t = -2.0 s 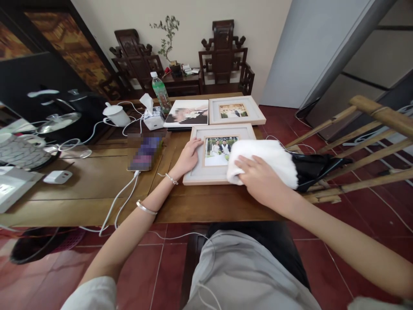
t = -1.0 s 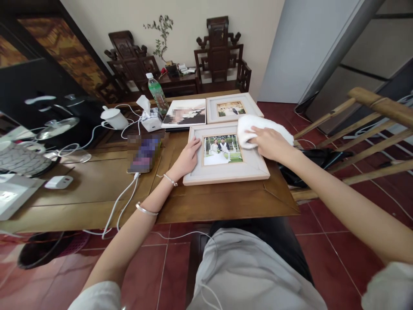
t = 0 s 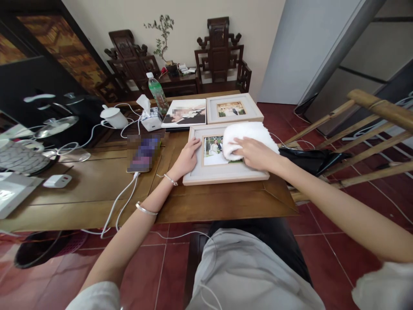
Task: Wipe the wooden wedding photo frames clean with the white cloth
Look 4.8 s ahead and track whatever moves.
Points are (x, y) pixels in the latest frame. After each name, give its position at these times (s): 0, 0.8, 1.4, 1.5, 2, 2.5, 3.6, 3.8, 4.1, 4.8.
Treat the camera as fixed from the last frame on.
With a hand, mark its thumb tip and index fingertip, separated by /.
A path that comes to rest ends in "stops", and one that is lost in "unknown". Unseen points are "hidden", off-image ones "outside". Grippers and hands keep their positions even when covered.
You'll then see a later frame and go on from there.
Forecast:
white cloth: (249, 139) (251, 165) (237, 123) (239, 131) (236, 161) (237, 131) (226, 135) (230, 156) (214, 166) (220, 159)
left hand: (194, 154)/(204, 143) (194, 154)/(204, 143) (194, 154)/(204, 143) (194, 154)/(205, 143) (197, 152)/(205, 142) (198, 151)/(204, 142) (197, 151)/(204, 141) (198, 151)/(204, 141) (194, 143)/(200, 139) (198, 143)/(202, 138)
right hand: (247, 154)/(232, 154) (255, 182)/(235, 184) (238, 140)/(221, 137) (240, 147)/(223, 147) (238, 175)/(216, 175) (235, 147)/(218, 146) (222, 149)/(208, 149) (228, 170)/(209, 173) (206, 182)/(196, 183) (209, 179)/(201, 179)

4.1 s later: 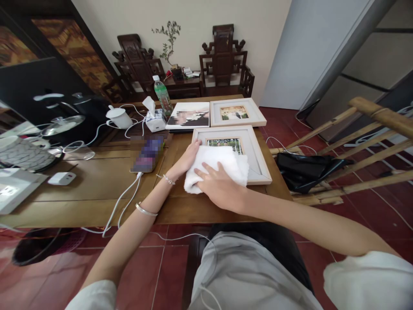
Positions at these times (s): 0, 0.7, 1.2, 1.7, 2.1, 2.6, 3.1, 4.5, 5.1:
white cloth: (216, 168) (222, 162) (223, 127) (223, 124) (263, 128) (271, 142) (267, 138) (256, 169) (244, 125)
left hand: (197, 145)/(203, 141) (201, 145)/(205, 141) (202, 152)/(205, 142) (195, 156)/(210, 151) (195, 156)/(209, 149) (199, 154)/(209, 146) stops
right hand: (208, 184)/(198, 185) (211, 181)/(203, 180) (214, 138)/(207, 140) (216, 139)/(208, 138) (257, 139)/(248, 141) (268, 154)/(254, 156) (261, 151)/(252, 153) (250, 187)/(236, 189) (240, 141)/(227, 136)

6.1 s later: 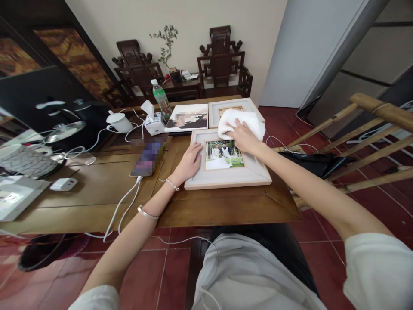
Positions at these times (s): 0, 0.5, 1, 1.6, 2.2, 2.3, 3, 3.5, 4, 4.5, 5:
white cloth: (241, 123) (247, 161) (235, 138) (233, 170) (222, 131) (222, 128) (220, 165) (217, 131) (228, 167) (213, 129) (252, 124)
left hand: (199, 155)/(204, 147) (200, 155)/(204, 147) (200, 155)/(205, 146) (200, 155)/(206, 146) (199, 153)/(202, 141) (200, 150)/(200, 137) (199, 145)/(202, 136) (203, 151)/(200, 135) (203, 150)/(203, 140) (201, 154)/(208, 147) (201, 155)/(207, 147)
right hand: (239, 140)/(223, 134) (245, 177)/(226, 180) (238, 152)/(218, 150) (238, 185)/(215, 191) (221, 145)/(206, 148) (219, 143)/(206, 145) (220, 182)/(201, 186) (206, 148)/(195, 144) (229, 179)/(221, 189) (207, 138)/(199, 139) (245, 134)/(236, 132)

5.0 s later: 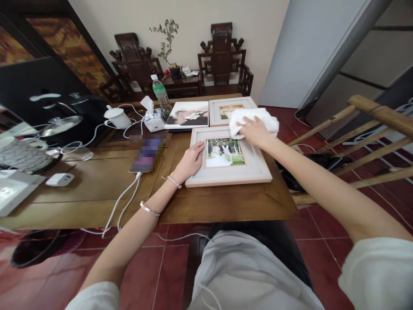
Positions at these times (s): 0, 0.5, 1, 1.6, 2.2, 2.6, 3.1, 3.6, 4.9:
white cloth: (253, 122) (279, 155) (262, 127) (280, 158) (225, 163) (285, 161) (260, 128) (214, 127) (249, 163)
right hand: (246, 132)/(237, 130) (269, 170)/(256, 173) (260, 139)/(248, 139) (273, 178)/(257, 177) (215, 179)/(211, 182) (273, 176)/(260, 176) (254, 137)/(243, 136) (204, 138)/(199, 139) (237, 182)/(229, 184)

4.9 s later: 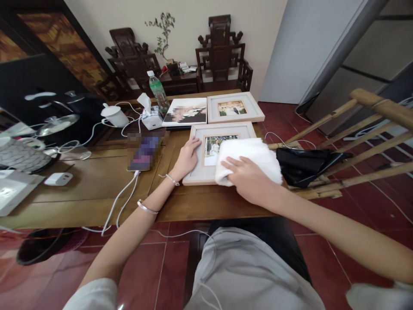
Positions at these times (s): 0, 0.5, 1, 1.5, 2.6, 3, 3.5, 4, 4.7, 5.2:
white cloth: (248, 160) (220, 141) (243, 111) (253, 164) (251, 166) (242, 122) (246, 163) (243, 128) (244, 161) (239, 123)
left hand: (194, 150)/(204, 143) (196, 141)/(199, 135) (195, 151)/(203, 142) (194, 151)/(204, 142) (194, 151)/(204, 142) (195, 151)/(205, 142) (195, 151)/(204, 142) (198, 150)/(205, 142) stops
right hand: (235, 179)/(227, 182) (209, 156)/(201, 156) (236, 130)/(228, 128) (248, 180)/(238, 186) (249, 181)/(233, 185) (239, 139)/(224, 134) (248, 178)/(233, 183) (240, 143)/(223, 137) (245, 177)/(223, 178) (234, 140)/(220, 136)

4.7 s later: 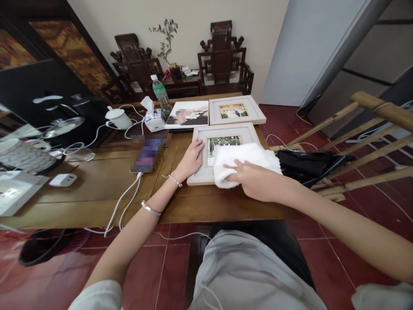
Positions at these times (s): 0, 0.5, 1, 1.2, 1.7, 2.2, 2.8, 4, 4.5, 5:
white cloth: (246, 163) (241, 126) (242, 165) (236, 148) (234, 142) (228, 157) (223, 125) (266, 132) (284, 156) (238, 160)
left hand: (201, 152)/(207, 144) (201, 152)/(207, 144) (201, 152)/(207, 144) (201, 152)/(208, 144) (201, 152)/(207, 144) (202, 146)/(206, 141) (204, 150)/(203, 136) (197, 156)/(207, 144) stops
right hand: (247, 179)/(225, 180) (236, 142)/(222, 138) (242, 181)/(222, 185) (237, 163)/(216, 162) (233, 155)/(214, 156) (224, 173)/(208, 173) (214, 138)/(209, 139) (262, 144)/(249, 144) (278, 174)/(263, 176) (228, 177)/(220, 178)

